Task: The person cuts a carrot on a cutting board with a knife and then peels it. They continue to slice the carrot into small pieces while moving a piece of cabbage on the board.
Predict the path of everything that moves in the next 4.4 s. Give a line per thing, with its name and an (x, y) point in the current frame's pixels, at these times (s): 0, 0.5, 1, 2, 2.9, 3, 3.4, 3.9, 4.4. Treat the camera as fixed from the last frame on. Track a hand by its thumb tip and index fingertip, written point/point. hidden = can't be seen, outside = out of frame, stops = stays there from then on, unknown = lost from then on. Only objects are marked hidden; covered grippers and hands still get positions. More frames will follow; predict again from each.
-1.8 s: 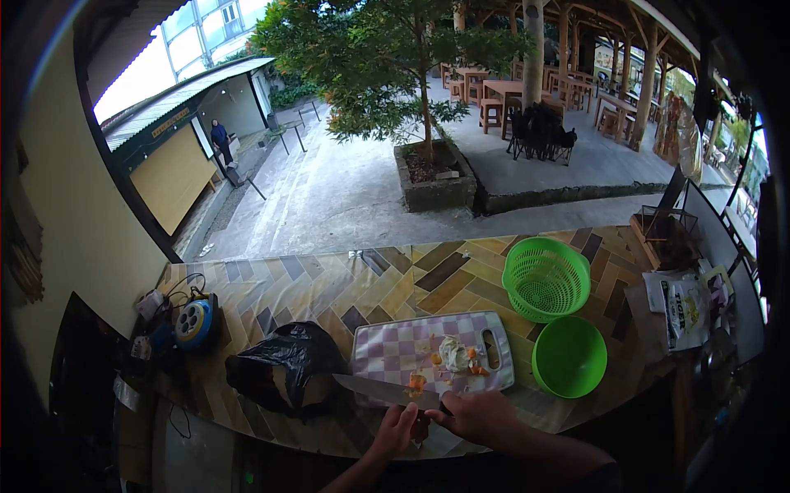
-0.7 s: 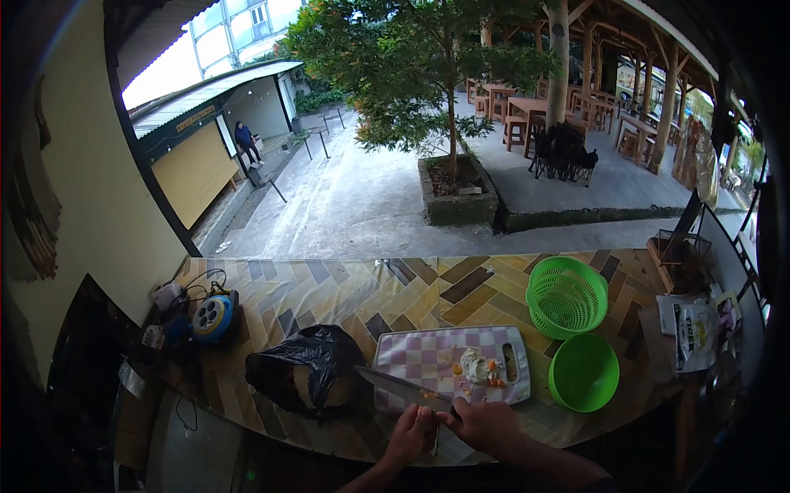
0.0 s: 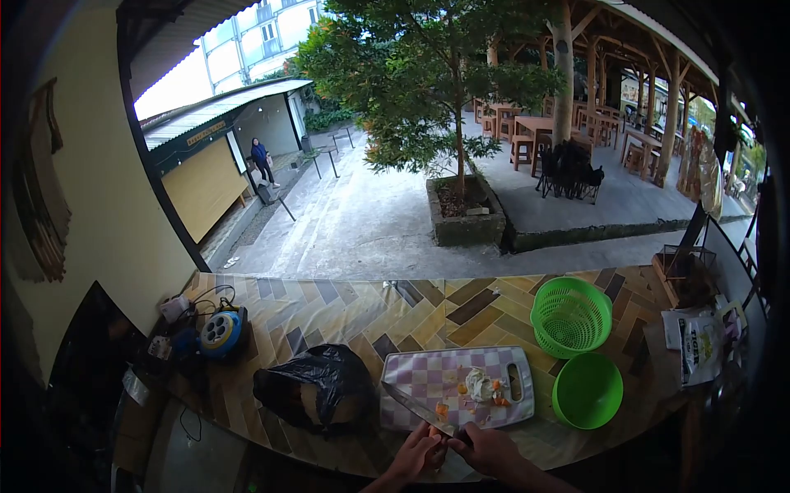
large kitchen knife: (422, 412) (464, 436) (454, 394) (438, 408) (440, 414) (439, 412) (427, 410) stops
left hand: (434, 428)/(444, 428) (443, 431)/(452, 431) (440, 429)/(449, 424) (448, 428)/(457, 434) (451, 430)/(460, 424) (451, 431)/(460, 422) (442, 429)/(447, 432) (438, 419)/(449, 439) (435, 422)/(446, 438)
right hand: (449, 444)/(466, 439) (463, 445)/(465, 441) (471, 433)/(464, 444) (461, 439)/(474, 433) (464, 445)/(474, 440) (463, 444)/(474, 438) (455, 439)/(474, 438) stops

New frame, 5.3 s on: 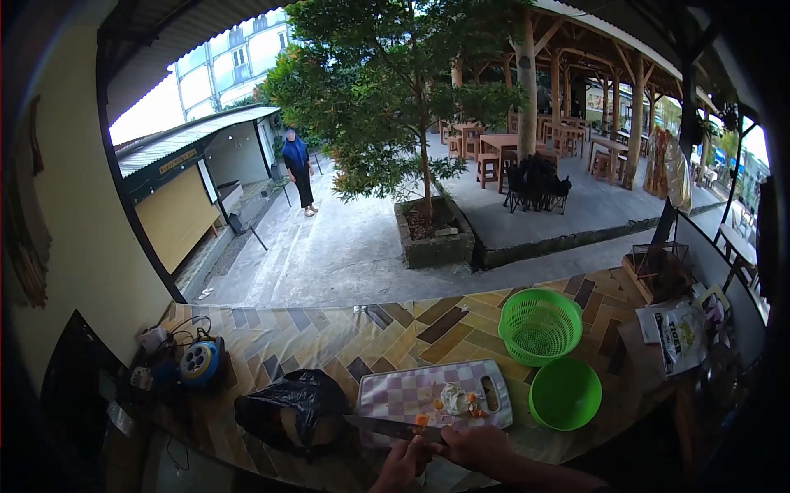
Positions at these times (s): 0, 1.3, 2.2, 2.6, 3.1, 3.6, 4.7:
large kitchen knife: (397, 430) (402, 427) (402, 428) (404, 418) (404, 418) (407, 420) (414, 410)
left hand: (417, 436)/(434, 452) (423, 441)/(425, 442) (426, 436)/(431, 442) (424, 435)/(425, 429) (416, 429)/(430, 442) (414, 432)/(429, 434) (428, 444)/(435, 427)
right hand: (432, 451)/(455, 440) (434, 449)/(452, 442) (436, 447)/(459, 439) (438, 438)/(458, 429) (436, 441)/(453, 435) (440, 443)/(457, 439) (445, 435)/(455, 431)

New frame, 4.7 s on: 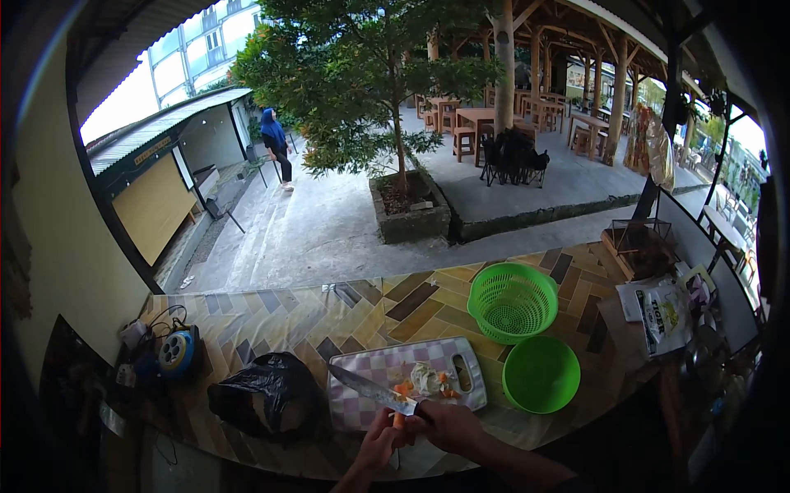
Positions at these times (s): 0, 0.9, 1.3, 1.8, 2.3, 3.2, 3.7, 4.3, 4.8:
large kitchen knife: (379, 393) (374, 413) (374, 400) (363, 417) (365, 419) (368, 376) (372, 403) (377, 414) (371, 411)
carrot: (399, 422) (393, 425) (387, 427) (390, 428) (389, 428) (380, 414) (396, 421) (404, 430) (397, 429)
left hand: (396, 428)/(404, 409) (388, 424)/(402, 426) (384, 420)/(398, 425) (369, 416)/(396, 414) (391, 431)/(400, 415) (379, 404)/(394, 407) (393, 415)/(407, 427) (396, 426)/(407, 424) (395, 426)/(408, 433)
right hand: (411, 420)/(423, 415) (413, 434)/(438, 422) (410, 423)/(436, 416) (404, 438)/(428, 430) (405, 439)/(430, 432) (399, 406)/(420, 405) (404, 430)/(423, 426) (415, 439)/(434, 432) (408, 437)/(429, 430)

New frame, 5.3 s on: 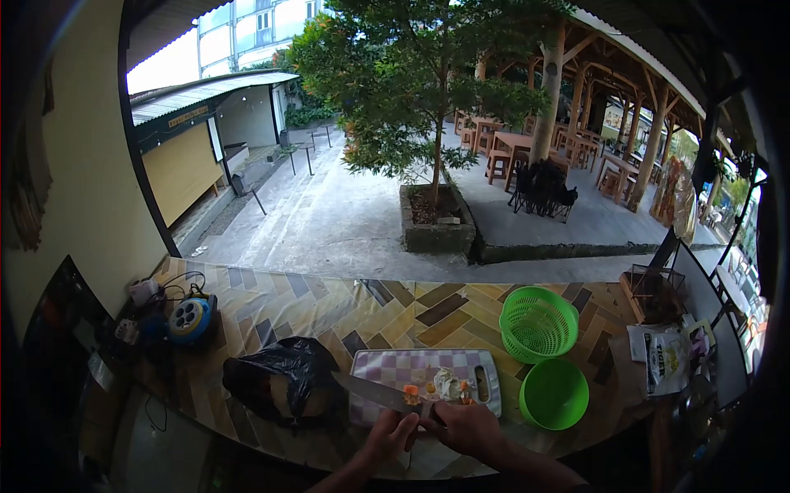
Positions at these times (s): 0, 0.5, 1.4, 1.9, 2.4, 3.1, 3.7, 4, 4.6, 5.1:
large kitchen knife: (386, 396) (391, 405) (415, 381) (396, 406) (401, 400) (398, 409) (400, 403) stops
carrot: (409, 417) (415, 418) (416, 419) (416, 418) (422, 421) stops
left hand: (413, 414)/(417, 420) (420, 418)/(424, 434) (406, 405)/(425, 404) (403, 407)/(420, 407) (420, 420)/(427, 426) (415, 423)/(427, 434) (417, 411)/(436, 431) (415, 409)/(436, 427) (414, 407)/(434, 415) (417, 416)/(436, 430)
right hand: (423, 424)/(445, 418) (426, 428)/(453, 424) (444, 412)/(458, 412) (433, 432)/(453, 426) (437, 425)/(458, 422) (436, 434)/(455, 429) (434, 431)/(457, 424) (435, 429)/(455, 418) (441, 427)/(458, 423) (440, 428)/(461, 423)

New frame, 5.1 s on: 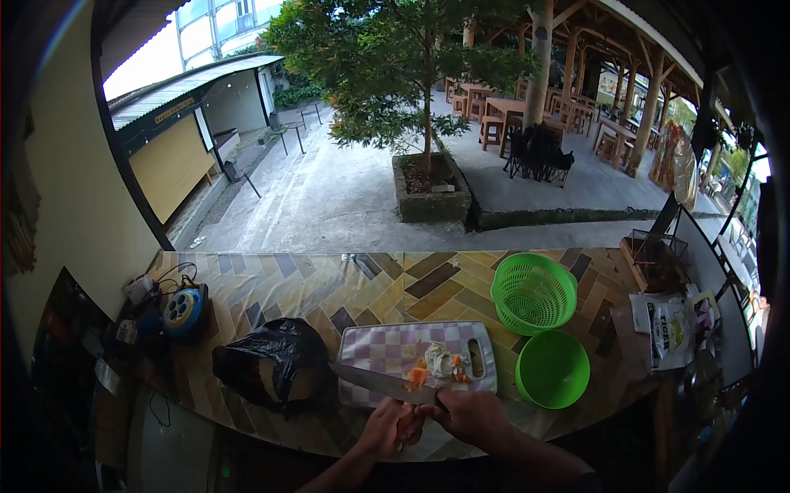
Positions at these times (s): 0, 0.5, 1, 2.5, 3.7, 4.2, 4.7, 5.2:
large kitchen knife: (386, 385) (388, 383) (407, 362) (384, 387) (450, 339) (453, 334) (453, 335) (449, 329)
carrot: (411, 401) (410, 404) (409, 399) (413, 407) (410, 389) (424, 387) (432, 390) (431, 385)
left hand: (402, 398)/(422, 412) (406, 398)/(418, 415) (411, 394)/(425, 391) (411, 403)/(429, 415) (405, 395)/(405, 378) (381, 379)/(392, 370) (399, 392)/(404, 403) (409, 402)/(415, 389)
right hand: (425, 411)/(448, 405) (421, 408)/(448, 402) (442, 399)/(446, 390) (425, 412)/(449, 406) (440, 389)/(435, 394) (453, 382)/(449, 388) (458, 380)/(455, 385) (453, 372)/(451, 378)

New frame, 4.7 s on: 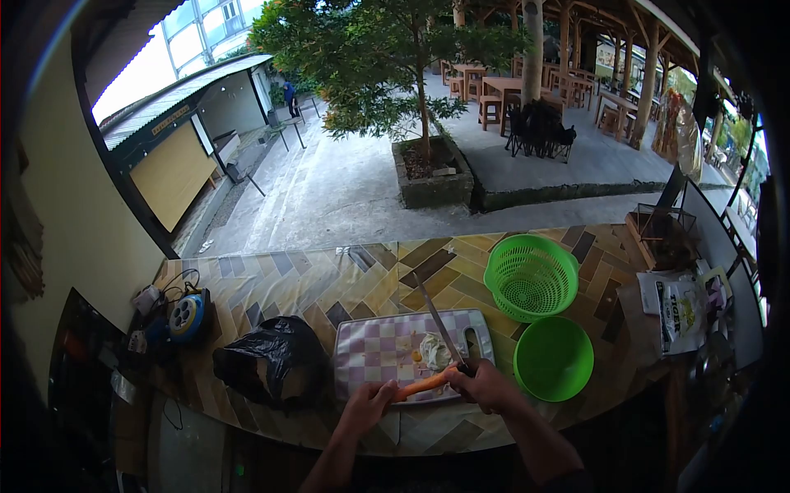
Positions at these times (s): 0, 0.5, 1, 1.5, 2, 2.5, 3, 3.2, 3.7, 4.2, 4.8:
large kitchen knife: (441, 328) (436, 322) (420, 314) (419, 320) (379, 350) (333, 382) (332, 381) (329, 379) (326, 373) (348, 346) (323, 387)
carrot: (422, 385) (420, 379) (399, 377) (393, 382) (378, 383) (371, 380) (366, 383) stops
left hand: (390, 386)/(397, 397) (399, 397)/(406, 384) (376, 379)/(385, 380) (361, 371)/(378, 362) (372, 389)/(385, 374) (365, 403)/(373, 371) (360, 403)/(375, 406) (354, 395)/(368, 407) (354, 391)/(363, 413) (357, 393)/(369, 389) (351, 403)/(362, 375)
right hand: (446, 374)/(446, 380) (441, 366)/(441, 372) (419, 360)/(417, 365) (414, 369)/(409, 369) (397, 386)/(410, 374) (369, 415)/(385, 377) (363, 415)/(377, 385) (360, 412)/(377, 390) (358, 408)/(373, 385) (372, 386)/(390, 359) (357, 421)/(373, 394)

